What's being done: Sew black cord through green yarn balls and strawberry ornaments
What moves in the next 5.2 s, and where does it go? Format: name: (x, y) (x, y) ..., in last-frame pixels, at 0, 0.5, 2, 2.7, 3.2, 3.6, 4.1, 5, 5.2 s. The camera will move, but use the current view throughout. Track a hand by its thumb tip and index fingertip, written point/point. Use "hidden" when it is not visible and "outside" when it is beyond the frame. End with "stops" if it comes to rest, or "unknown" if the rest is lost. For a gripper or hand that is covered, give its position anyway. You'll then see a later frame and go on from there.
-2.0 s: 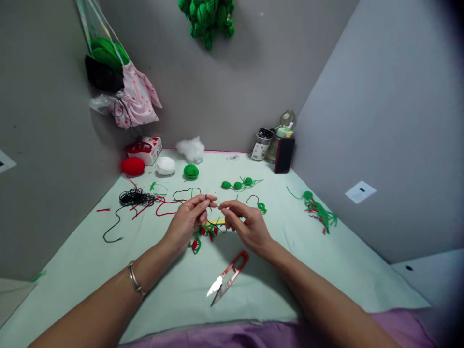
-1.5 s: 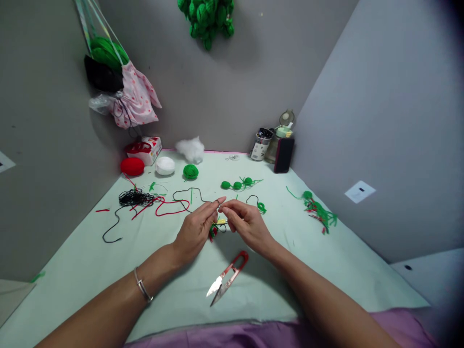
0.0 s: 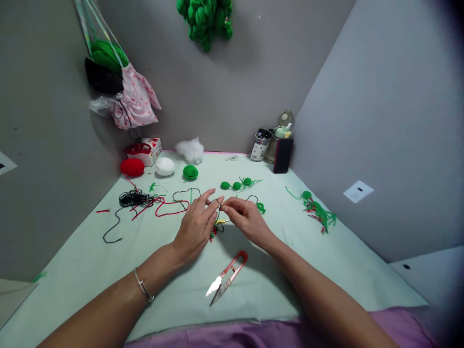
black cord strand: (219, 213) (219, 212) (207, 192) (227, 195) (213, 187) (232, 181) (237, 194) (238, 183) (259, 177)
left hand: (214, 212)/(224, 198) (212, 211)/(225, 198) (168, 182)/(166, 181) (209, 209)/(207, 214) (190, 189)/(196, 197) (178, 183)/(177, 190) (174, 184)/(172, 190) (204, 203)/(206, 213) (194, 200)/(195, 209)
right hand: (222, 207)/(218, 212) (221, 206)/(220, 214) (235, 198)/(233, 201) (260, 179)/(262, 183) (282, 168)/(287, 171) (303, 170)/(308, 173) (315, 172)/(319, 173) (295, 139)/(295, 144) (336, 139)/(340, 139)

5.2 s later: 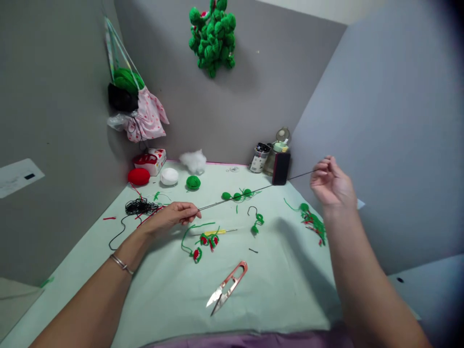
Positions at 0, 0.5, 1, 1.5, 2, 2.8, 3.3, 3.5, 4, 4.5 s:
black cord strand: (260, 189) (251, 225) (208, 222) (229, 225) (253, 208) (228, 227) (229, 226) (233, 225) (219, 251) (217, 246)
small green crocheted ball: (226, 196) (226, 196) (226, 196) (226, 196) (226, 196) (226, 196) (226, 196) (226, 196) (214, 209) (209, 205)
left hand: (199, 210)/(199, 218) (196, 224)/(194, 236) (209, 217)/(205, 226) (205, 208)/(200, 215) (210, 213)/(213, 216) (211, 212)/(201, 214) (207, 206)/(198, 204) (213, 212)/(214, 208) (211, 204)/(214, 210) (208, 207)/(206, 202)
right hand: (328, 157)/(331, 158) (301, 165)/(301, 167) (207, 223)/(210, 230) (220, 208)/(222, 215) (217, 216)/(216, 224) (221, 213)/(220, 219) (229, 204)/(228, 212) (228, 197)/(226, 197) (218, 212)/(213, 204) (225, 216)/(216, 206)

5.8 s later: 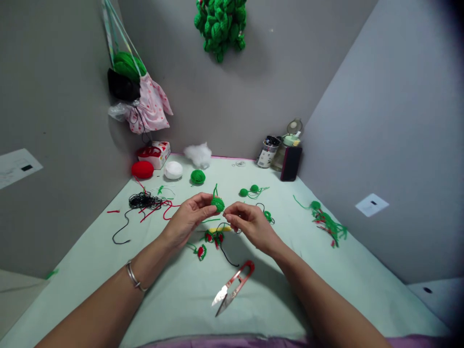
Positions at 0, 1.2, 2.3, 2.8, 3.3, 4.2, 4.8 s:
black cord strand: (223, 246) (231, 231) (227, 241) (228, 237) (225, 237) (233, 228) (223, 250)
small green crocheted ball: (218, 204) (217, 220) (217, 210) (220, 212) (219, 212) (214, 223) (216, 219)
left hand: (219, 207)/(217, 201) (221, 226)/(218, 221) (223, 214)/(219, 211) (225, 214)/(223, 211) (224, 214)/(221, 210) (219, 224)/(213, 219) (219, 227)/(213, 225)
right hand: (226, 216)/(226, 220) (229, 214)/(224, 213) (223, 219)/(223, 220) (227, 220)/(229, 224) (231, 224)/(236, 230) (230, 205)/(228, 206) (220, 222)/(218, 224)

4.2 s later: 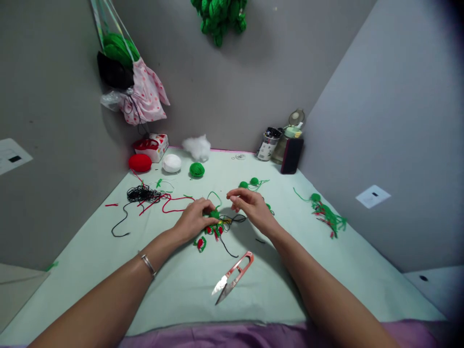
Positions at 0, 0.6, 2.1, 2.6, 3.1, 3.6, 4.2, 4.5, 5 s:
black cord strand: (233, 220) (223, 242) (236, 220) (240, 208) (245, 217) (246, 204) (229, 208) (238, 219) (235, 225)
small green crocheted ball: (214, 216) (216, 212) (216, 210) (222, 221) (231, 227) (221, 206) (220, 205) (214, 202) (224, 212)
left hand: (219, 216)/(213, 211) (219, 219)/(213, 217) (216, 196)/(222, 214) (226, 211)/(230, 218) (233, 219)/(236, 229) (223, 202)/(225, 204) (221, 199)/(223, 204) (216, 194)/(215, 202) (227, 206)/(230, 207)
right hand: (230, 198)/(228, 199) (220, 214)/(218, 217) (235, 196)/(230, 204) (252, 185)/(257, 193) (246, 185)/(256, 192) (253, 180)/(247, 186) (228, 224)/(225, 225) (243, 244)/(242, 248) (233, 196)/(227, 199)

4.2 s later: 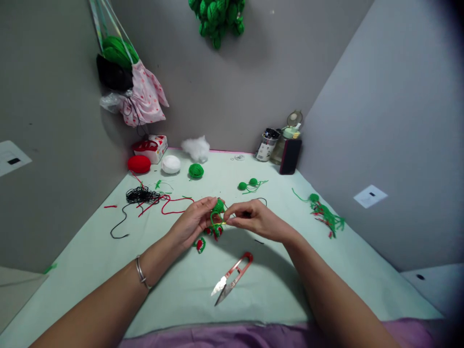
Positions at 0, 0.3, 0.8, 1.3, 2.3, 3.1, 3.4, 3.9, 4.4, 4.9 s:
black cord strand: (227, 209) (236, 219) (234, 225) (246, 215) (238, 228) (223, 234) stops
small green crocheted ball: (218, 206) (212, 203) (223, 212) (229, 216) (215, 195) stops
left hand: (219, 199)/(221, 205) (214, 195)/(214, 202) (225, 207)/(228, 207) (230, 223)/(232, 212) (217, 203)/(213, 190) (217, 201)/(212, 192) (219, 202)/(212, 195) stops
right hand: (226, 224)/(223, 226) (241, 245)/(240, 249) (232, 197)/(225, 200) (244, 197)/(246, 210) (242, 196)/(233, 204) (228, 209)/(228, 216) (225, 209)/(226, 217) (223, 208)/(218, 210) stops

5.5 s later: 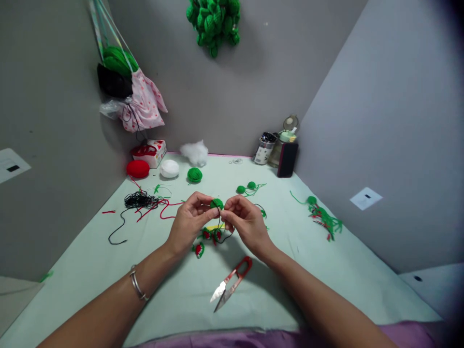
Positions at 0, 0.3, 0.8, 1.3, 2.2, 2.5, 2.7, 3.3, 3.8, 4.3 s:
black cord strand: (223, 235) (224, 236) (229, 230) (252, 211) (223, 223) (224, 225) (223, 225) (221, 228) (227, 231) (231, 232)
small green crocheted ball: (217, 204) (215, 203) (221, 214) (223, 226) (216, 209) (213, 204) (213, 204) (217, 207) stops
left hand: (219, 209)/(212, 203) (218, 208)/(212, 201) (225, 220)/(224, 210) (226, 231)/(227, 224) (218, 210)/(217, 208) (215, 205)/(213, 201) (214, 203)/(214, 200) (220, 206)/(216, 206) (217, 206)/(215, 200) (220, 209)/(219, 205)
right hand: (220, 211)/(227, 211) (219, 215)/(223, 222) (226, 209)/(228, 212) (286, 174)/(295, 183) (228, 208)/(229, 208) (220, 259)/(214, 263) (232, 248)/(221, 251) (221, 213)/(223, 215) (221, 214)/(223, 217) (226, 209)/(228, 213)

